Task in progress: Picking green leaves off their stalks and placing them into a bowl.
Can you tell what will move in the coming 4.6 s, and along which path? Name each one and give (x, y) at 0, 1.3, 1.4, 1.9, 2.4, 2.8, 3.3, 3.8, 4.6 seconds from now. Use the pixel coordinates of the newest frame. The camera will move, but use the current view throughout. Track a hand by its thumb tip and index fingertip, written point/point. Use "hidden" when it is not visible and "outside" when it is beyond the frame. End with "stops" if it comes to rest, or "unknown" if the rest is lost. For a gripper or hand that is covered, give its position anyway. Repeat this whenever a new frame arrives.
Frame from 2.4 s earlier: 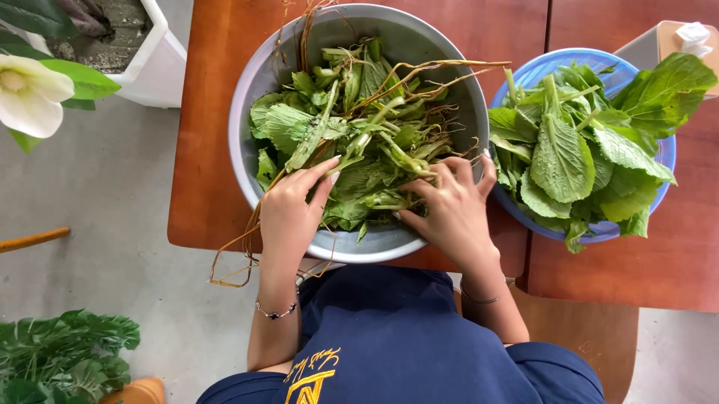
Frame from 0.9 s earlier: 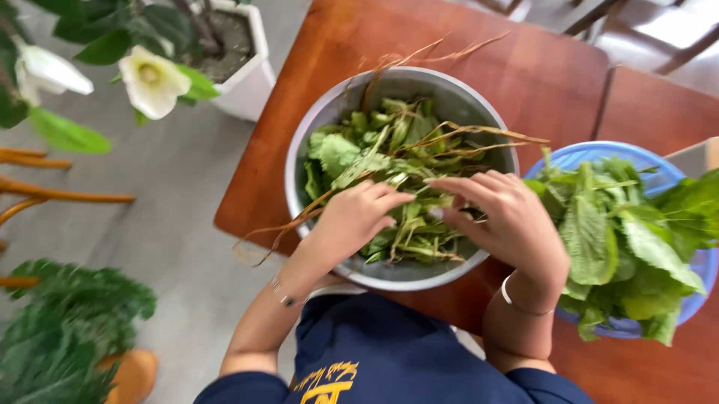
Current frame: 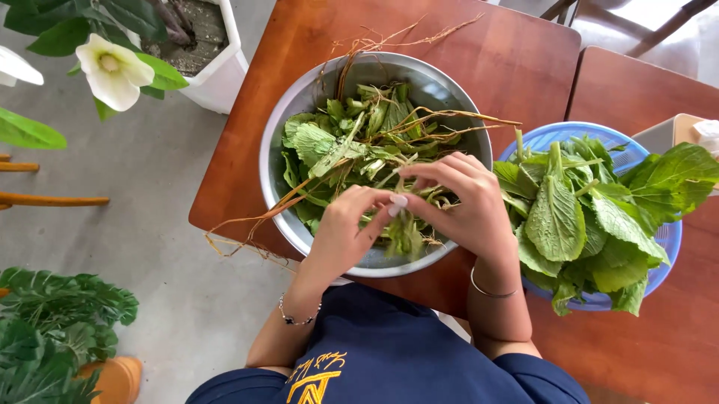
large metal bowl of greens: (376, 164) (376, 164) (376, 164) (376, 164) (376, 164) (376, 164) (375, 164) (408, 133) (411, 129)
long brown straw tie: (357, 146) (357, 146) (357, 146) (357, 146) (357, 146) (376, 133) (347, 163) (386, 105) (403, 92)
long-stemmed green leaf: (402, 224) (412, 192) (469, 188) (583, 193) stops
left hand: (397, 211)/(393, 199) (407, 210)/(409, 189) (398, 212)/(400, 190) (397, 191)/(397, 175) (440, 186)/(435, 166) (425, 164)/(428, 153) (377, 222)/(377, 210) (365, 139)/(360, 100) (436, 142)/(430, 88)
right hand: (404, 203)/(407, 173) (460, 184)/(462, 170) (537, 194)/(549, 188) (671, 217)/(690, 201) (462, 163)/(468, 133) (458, 173)/(458, 153) (437, 183)/(435, 159) (443, 188)/(442, 166) (450, 194)/(448, 171)

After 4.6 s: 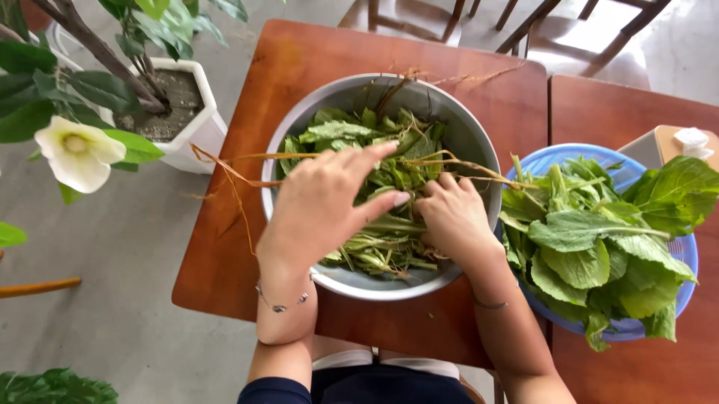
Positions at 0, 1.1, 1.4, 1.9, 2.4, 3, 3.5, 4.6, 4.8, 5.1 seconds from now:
light green leafy sprig: hidden hidden (397, 208) (407, 207) (387, 158) (391, 183) (394, 192) (377, 168) (384, 190) (441, 200)
left hand: (402, 198)/(386, 140) (405, 203)/(390, 153) (392, 208)/(401, 157) (412, 223)/(410, 189) (392, 170)/(397, 127) (401, 190)/(398, 97) (409, 192)/(401, 183) (390, 169)/(400, 157) (409, 193)/(430, 175) (415, 192)/(423, 142)
right hand: (431, 238)/(424, 215) (418, 219)/(414, 195) (411, 215)/(408, 193) (419, 215)/(413, 194) (439, 211)/(447, 172) (413, 184)/(423, 149) (421, 175)/(429, 162) (433, 205)/(450, 169) (391, 220)/(406, 189) (445, 194)/(455, 185)

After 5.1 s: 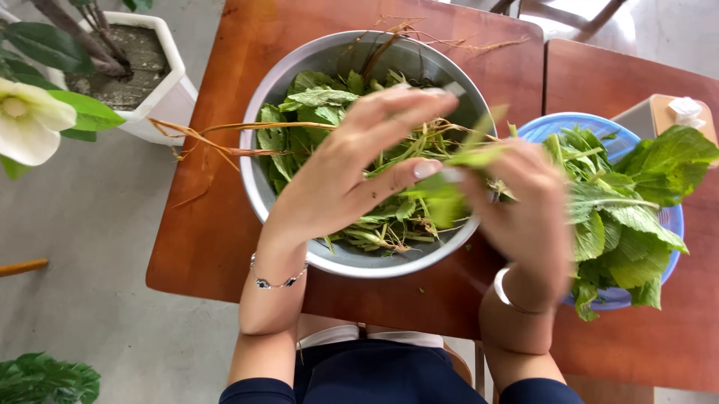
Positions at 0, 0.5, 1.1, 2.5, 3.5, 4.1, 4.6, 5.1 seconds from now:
light green leafy sprig: (455, 180) (601, 187) stops
crinkled green leafy sprig: hidden hidden (412, 165) (397, 132) (399, 160) (411, 146) (354, 141) (429, 170)
left hand: (432, 171)/(444, 113) (399, 172)/(388, 113) (392, 167)/(392, 119) (391, 139)/(382, 130) (407, 172)/(401, 156) (416, 158)/(412, 138) (344, 92)/(368, 99) (442, 206)/(458, 153)
right hand: (458, 173)/(468, 163) (632, 168)/(697, 143) (432, 157)/(424, 142) (459, 157)/(449, 138) (414, 176)/(426, 158) (432, 154)/(437, 136) (417, 171)/(426, 130) (422, 186)/(439, 167)

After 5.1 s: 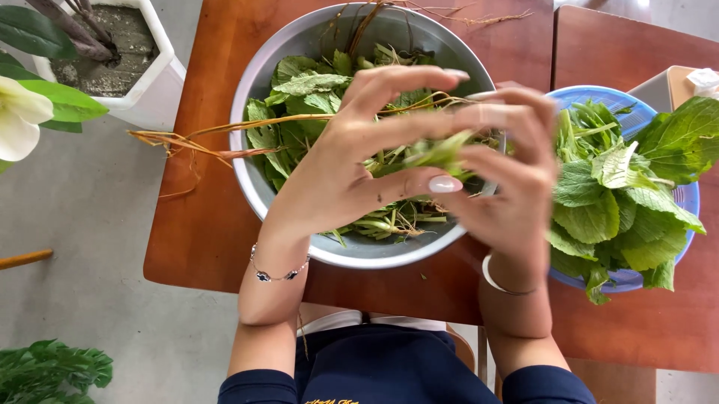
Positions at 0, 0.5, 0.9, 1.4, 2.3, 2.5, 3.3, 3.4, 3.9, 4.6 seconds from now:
crinkled green leafy sprig: (433, 155) (623, 173) (619, 163) stops
small green leafy stalk: hidden hidden (436, 145) (433, 145) (423, 150) (419, 146) (415, 130) stops
left hand: (447, 194)/(465, 135) (423, 140)/(410, 81) (408, 135)/(399, 80) (390, 128)/(379, 75) (414, 164)/(398, 148) (411, 163)/(395, 148) (413, 148)/(396, 131) (411, 143)/(396, 129) (402, 129)/(399, 122) (397, 133)/(405, 126)
right hand: (425, 171)/(443, 150) (664, 168)/(663, 170) (459, 154)/(454, 127) (463, 140)/(464, 132) (429, 174)/(450, 122) (429, 161)/(432, 125) (427, 143)/(428, 125) (423, 143)/(425, 120) (426, 146)/(435, 133) (437, 138)/(436, 133)

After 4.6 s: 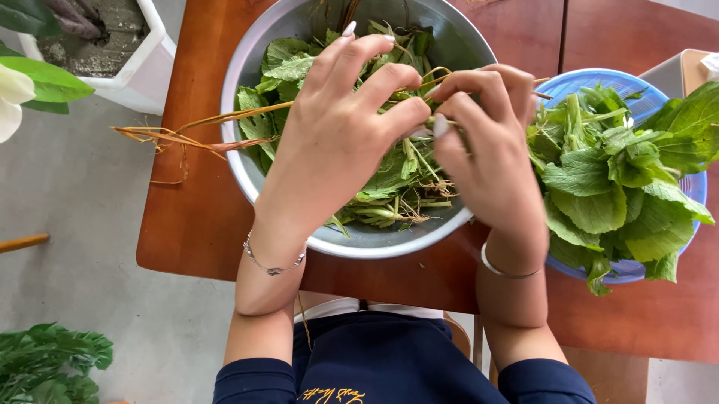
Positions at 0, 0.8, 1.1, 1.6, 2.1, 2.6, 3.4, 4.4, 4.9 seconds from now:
small green leafy stalk: (427, 118) (420, 137) (445, 149) (554, 135) (651, 171) (641, 158) stops
rooted mustard green stalk: hidden hidden hidden hidden hidden hidden (472, 147) (443, 137) (390, 113)
left hand: (403, 123)/(412, 115) (429, 123)/(430, 93) (440, 149)/(456, 125) (457, 180)/(453, 46) (432, 170)/(433, 97) (414, 175)/(409, 109) (437, 188)/(439, 112) (429, 116)/(429, 99) (367, 75)/(367, 41)
right hand: (445, 128)/(444, 123) (429, 143)/(420, 105) (412, 155)/(420, 121) (561, 120)/(575, 113) (673, 160)/(700, 139) (563, 177)/(584, 144) (512, 160)/(533, 143) (503, 130)/(527, 123) (489, 83)/(509, 77)

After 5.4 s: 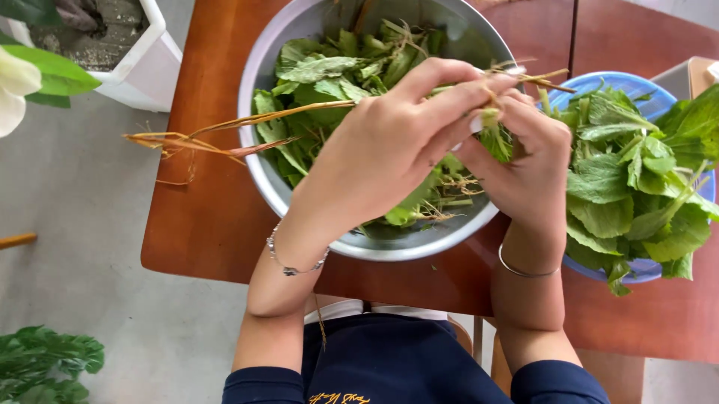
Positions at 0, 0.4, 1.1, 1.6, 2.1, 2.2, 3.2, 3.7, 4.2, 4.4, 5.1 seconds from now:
rooted mustard green stalk: (485, 129) (454, 116) (422, 130) (415, 121) (393, 90) (398, 76) (437, 148) (437, 156) (638, 193) stops
left hand: (469, 129)/(493, 82) (467, 149)/(481, 49) (428, 145)/(413, 124) (428, 134)/(403, 129) (419, 62)/(423, 51) (406, 48)/(417, 41) (452, 122)/(466, 100) (480, 155)/(485, 115) (454, 99)/(463, 79) (456, 117)/(460, 95) (433, 119)/(419, 82)
right hand: (452, 139)/(472, 126) (491, 108)/(509, 83) (442, 139)/(439, 113) (440, 123)/(441, 113) (489, 83)/(494, 74) (480, 92)/(485, 76) (438, 156)/(463, 104) (445, 154)/(461, 120) (710, 163)/(694, 166) (550, 151)/(569, 128) (426, 133)/(441, 119)

